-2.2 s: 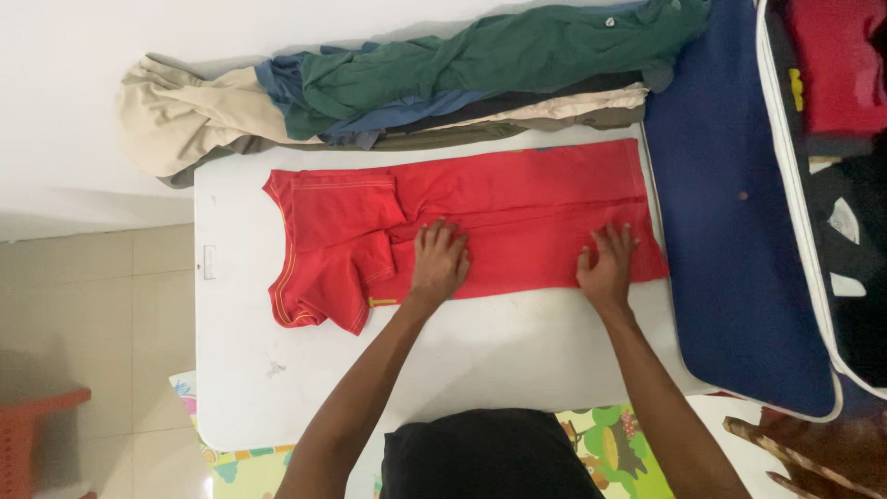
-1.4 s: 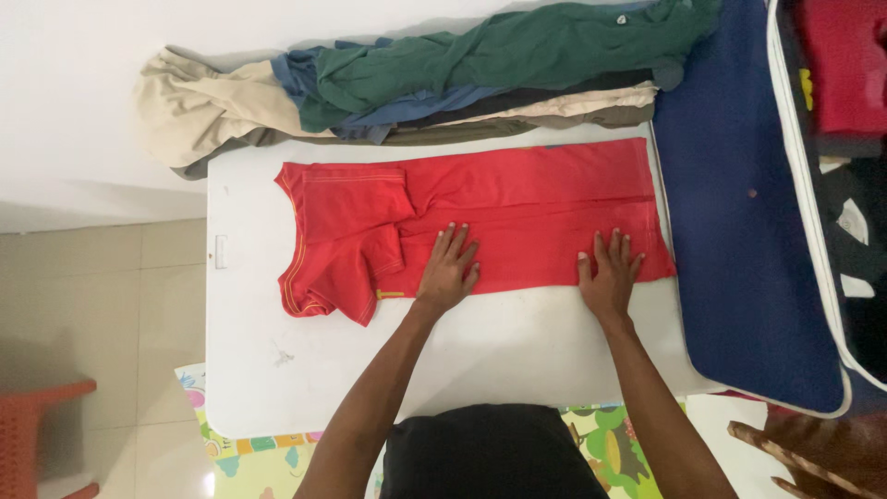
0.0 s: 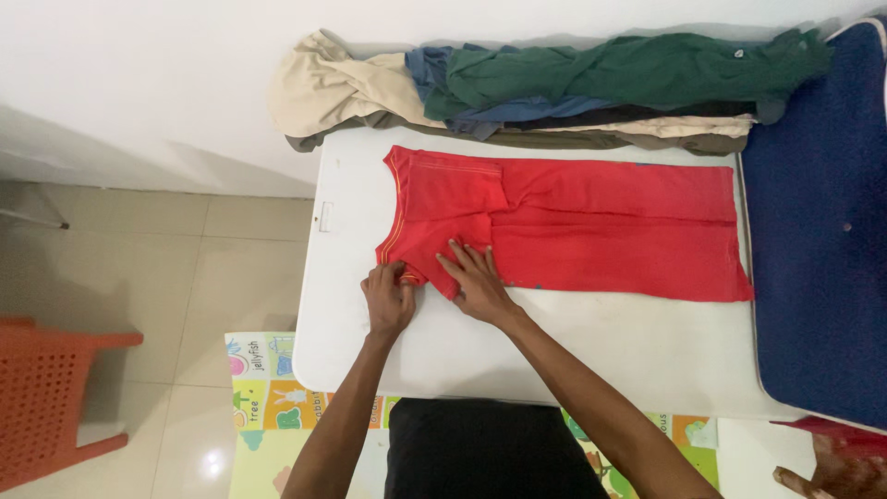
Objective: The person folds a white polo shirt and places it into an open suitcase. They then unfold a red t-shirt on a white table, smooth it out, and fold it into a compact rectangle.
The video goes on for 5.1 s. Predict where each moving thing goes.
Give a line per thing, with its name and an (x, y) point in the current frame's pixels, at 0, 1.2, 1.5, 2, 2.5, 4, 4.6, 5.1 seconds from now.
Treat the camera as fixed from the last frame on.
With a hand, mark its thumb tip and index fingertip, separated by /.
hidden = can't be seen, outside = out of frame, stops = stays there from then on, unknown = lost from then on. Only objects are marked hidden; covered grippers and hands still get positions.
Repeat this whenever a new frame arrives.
left hand: (405, 280)/(403, 264) (392, 271)/(385, 262) (381, 259)/(378, 255) (388, 256)/(384, 260) (376, 253)/(372, 254) (386, 255)/(381, 258) (384, 254)/(370, 259) (363, 249)/(358, 250)
right hand: (454, 294)/(441, 257) (455, 169)/(454, 152) (452, 170)/(462, 139) (502, 220)/(519, 203) (502, 235)/(515, 225) (509, 224)/(512, 219) (550, 226)/(552, 220) (615, 288)/(632, 274)

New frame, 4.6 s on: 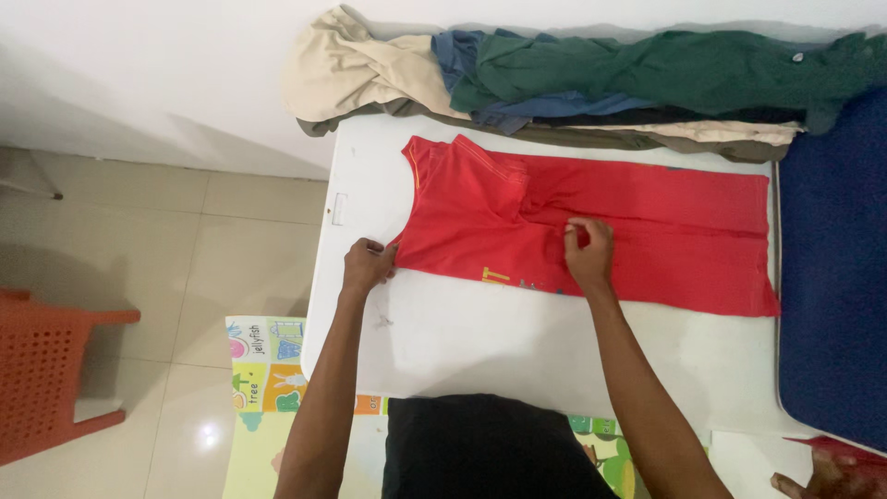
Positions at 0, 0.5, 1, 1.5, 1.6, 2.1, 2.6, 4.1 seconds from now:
left hand: (395, 249)/(380, 253) (373, 242)/(368, 243) (456, 235)/(455, 227) (565, 246)/(572, 225) (565, 246)/(570, 224) (573, 250)/(575, 227) (601, 253)/(598, 231) (609, 243)/(608, 227)
right hand: (568, 229)/(570, 223) (628, 295)/(646, 281) (688, 296)/(696, 289) (731, 297)/(742, 295) (736, 297)/(745, 294) (727, 289)/(742, 286) (730, 279)/(755, 271) (766, 251)/(778, 249)

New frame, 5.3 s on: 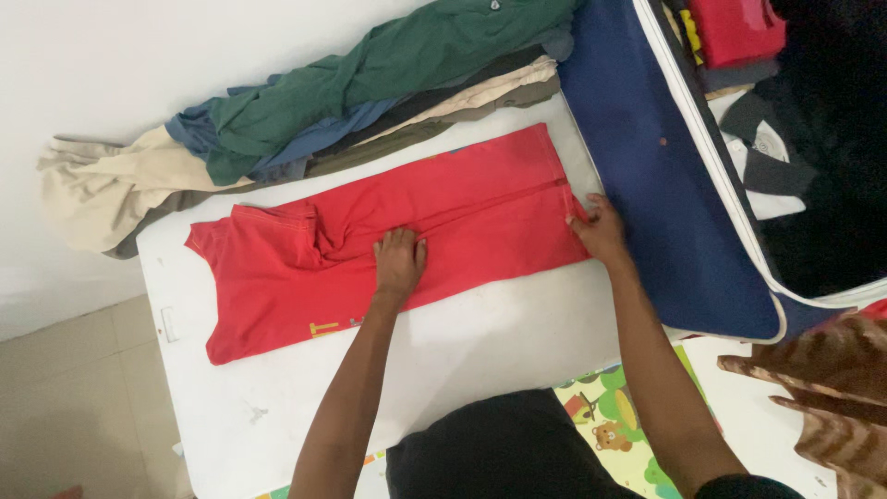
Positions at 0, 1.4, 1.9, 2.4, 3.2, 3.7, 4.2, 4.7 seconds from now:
left hand: (423, 242)/(415, 238) (450, 271)/(431, 235) (449, 270)/(430, 235) (448, 269)/(430, 238) (487, 279)/(483, 274) (485, 284)/(481, 278) (480, 264)/(471, 251) (456, 255)/(443, 228)
right hand: (568, 220)/(587, 196) (531, 224)/(547, 199) (477, 239)/(479, 214) (591, 248)/(593, 242) (589, 246)/(590, 242) (581, 241)/(581, 240) (575, 238)/(579, 232) (565, 239)/(577, 233)

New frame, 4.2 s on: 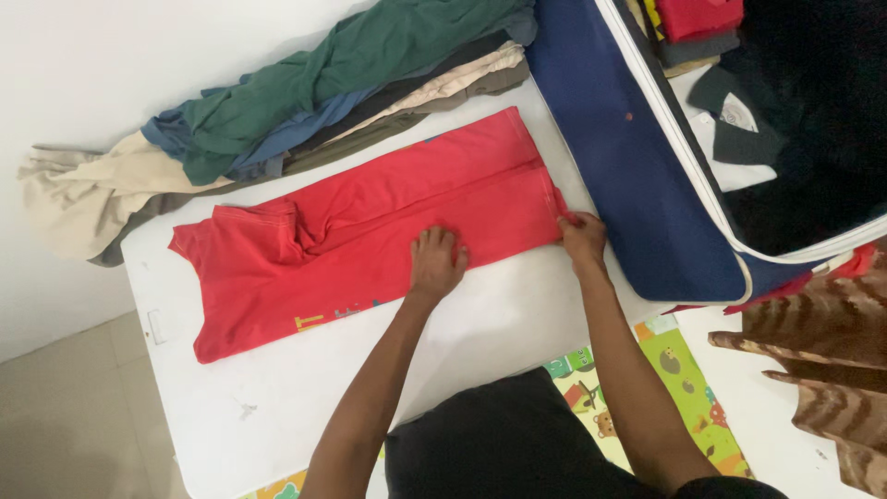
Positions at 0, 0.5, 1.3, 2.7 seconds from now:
left hand: (464, 249)/(455, 237) (440, 241)/(427, 215) stops

